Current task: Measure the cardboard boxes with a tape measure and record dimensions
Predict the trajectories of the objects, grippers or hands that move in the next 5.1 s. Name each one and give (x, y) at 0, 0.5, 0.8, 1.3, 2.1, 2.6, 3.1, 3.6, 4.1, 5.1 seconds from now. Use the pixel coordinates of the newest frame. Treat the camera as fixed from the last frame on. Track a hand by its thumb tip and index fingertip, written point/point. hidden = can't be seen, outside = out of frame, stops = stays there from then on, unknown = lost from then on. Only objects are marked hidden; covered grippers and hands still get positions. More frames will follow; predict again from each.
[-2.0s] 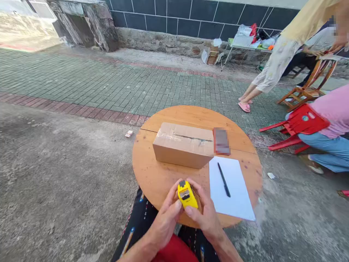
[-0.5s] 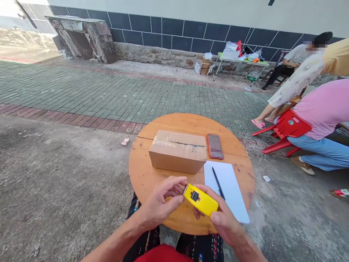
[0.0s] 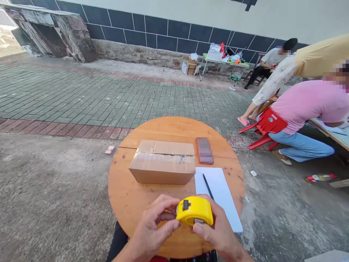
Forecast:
yellow tape measure: (194, 210) (201, 212) (215, 195) (206, 148) (201, 143) (208, 147) (208, 147) (205, 146) (205, 146) (209, 148)
left hand: (180, 222)/(183, 205) (174, 225)/(183, 209) (144, 193)/(151, 184) (134, 146)/(136, 144) (139, 146)/(143, 146) stops
right hand: (195, 225)/(189, 204) (207, 227)/(196, 208) (216, 206)/(210, 189) (207, 153)/(206, 144) (202, 149)/(201, 141) (209, 154)/(209, 145) (208, 153)/(208, 146) (204, 153)/(204, 145) (205, 148)/(200, 141) (201, 151)/(199, 153)

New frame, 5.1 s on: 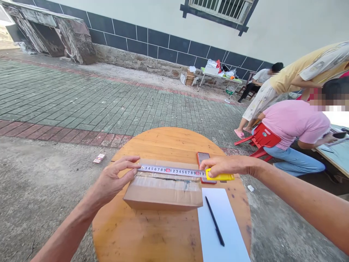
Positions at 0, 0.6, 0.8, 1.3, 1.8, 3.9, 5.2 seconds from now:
yellow tape measure: (219, 175) (218, 179) (217, 175) (221, 175) outside (215, 261) outside
left hand: (138, 170)/(140, 169) (137, 169)/(141, 168) (136, 169)/(140, 167) (137, 170)/(142, 161) (184, 189)/(192, 184) (187, 204)/(212, 196) (154, 205)/(157, 169)
right hand: (209, 177)/(205, 178) (205, 177)/(205, 176) (206, 175)/(204, 175) (208, 172)/(205, 173) (254, 252)/(240, 247) (215, 221)/(206, 225) (210, 220)/(203, 233)

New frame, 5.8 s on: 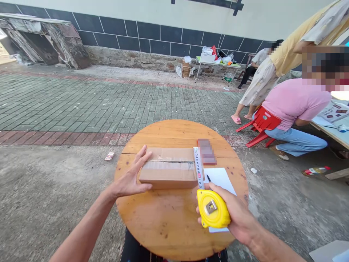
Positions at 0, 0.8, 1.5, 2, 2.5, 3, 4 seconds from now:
yellow tape measure: (213, 209) (224, 217) (204, 197) (194, 189) (191, 175) (189, 218) (180, 234)
brown cardboard box: (169, 167) (170, 182) (168, 183) (168, 183) (168, 183) (168, 183) (173, 182)
left hand: (153, 184)/(152, 152) (151, 164)/(155, 166) (127, 175)/(133, 172) (133, 176)/(137, 175) (134, 177)/(139, 178) (140, 171)/(145, 162) (165, 169)/(170, 165)
right hand: (206, 183)/(202, 188) (207, 190)/(202, 190) (183, 185)/(189, 195) (176, 183)/(181, 191) (176, 174)/(181, 181) (177, 190)/(176, 200) (174, 202)/(175, 206)

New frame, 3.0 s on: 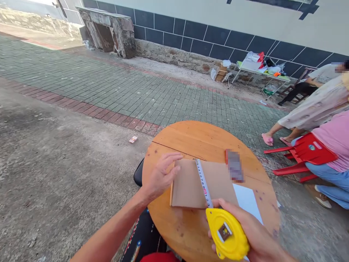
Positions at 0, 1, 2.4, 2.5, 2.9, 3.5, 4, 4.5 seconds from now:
yellow tape measure: (226, 234) (215, 247) outside outside outside outside outside (226, 237)
brown cardboard box: (202, 185) (206, 187) (213, 189) stops
left hand: (179, 166)/(183, 158) (198, 171)/(204, 169) (197, 179)/(196, 165) (206, 196)/(199, 176) (222, 252)/(207, 231) outside/(217, 254) (206, 260)/(208, 241) (186, 211)/(179, 192)
right hand: (215, 198)/(209, 207) (212, 210)/(207, 213) (247, 252)/(240, 259) outside outside outside outside/(206, 250) (218, 246)/(214, 234)

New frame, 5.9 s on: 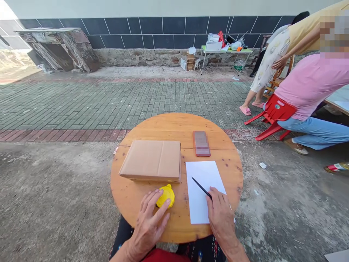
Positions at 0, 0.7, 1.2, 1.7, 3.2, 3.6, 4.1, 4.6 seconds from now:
yellow tape measure: (165, 196) (165, 196) (156, 197) stops
brown cardboard box: (152, 161) (152, 161) (153, 160) (158, 155) stops
black pen: (203, 188) (218, 188) (187, 161) (225, 174) (238, 171) (228, 165) (214, 169) (210, 169)
left hand: (161, 209)/(171, 202) (165, 204)/(168, 193) (129, 173)/(121, 162) (176, 219)/(183, 199) (192, 211)/(197, 203) (193, 208)/(197, 200) (195, 201)/(199, 191) (195, 200)/(199, 189)
right hand: (208, 197)/(206, 192) (219, 195)/(217, 191) (188, 168)/(185, 166) (224, 178)/(222, 174) (246, 167)/(236, 167) (222, 162)/(224, 165) (204, 166)/(203, 166) (200, 165)/(199, 168)

